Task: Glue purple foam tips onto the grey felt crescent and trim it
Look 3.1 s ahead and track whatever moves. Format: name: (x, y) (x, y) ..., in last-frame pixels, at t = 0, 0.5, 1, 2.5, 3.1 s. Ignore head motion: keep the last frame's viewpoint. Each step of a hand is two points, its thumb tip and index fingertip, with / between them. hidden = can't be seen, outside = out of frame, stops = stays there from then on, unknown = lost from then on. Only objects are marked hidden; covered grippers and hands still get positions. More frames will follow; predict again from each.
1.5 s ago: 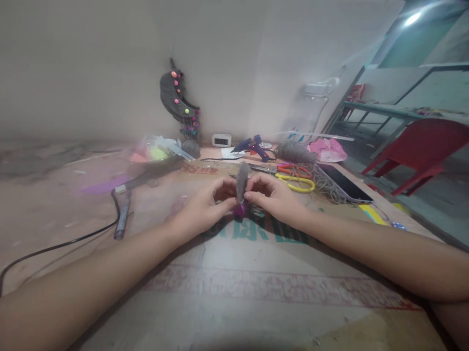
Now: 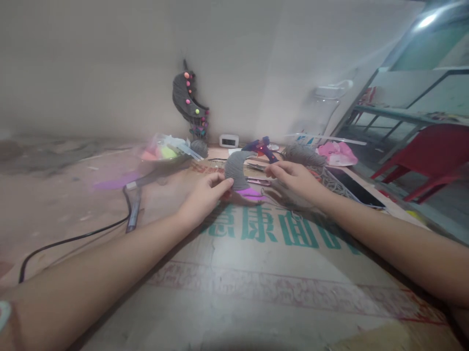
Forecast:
blue hot glue gun: (256, 146) (256, 146) hidden hidden (278, 196)
right hand: (269, 169)/(265, 175) (260, 189)/(262, 197) unknown

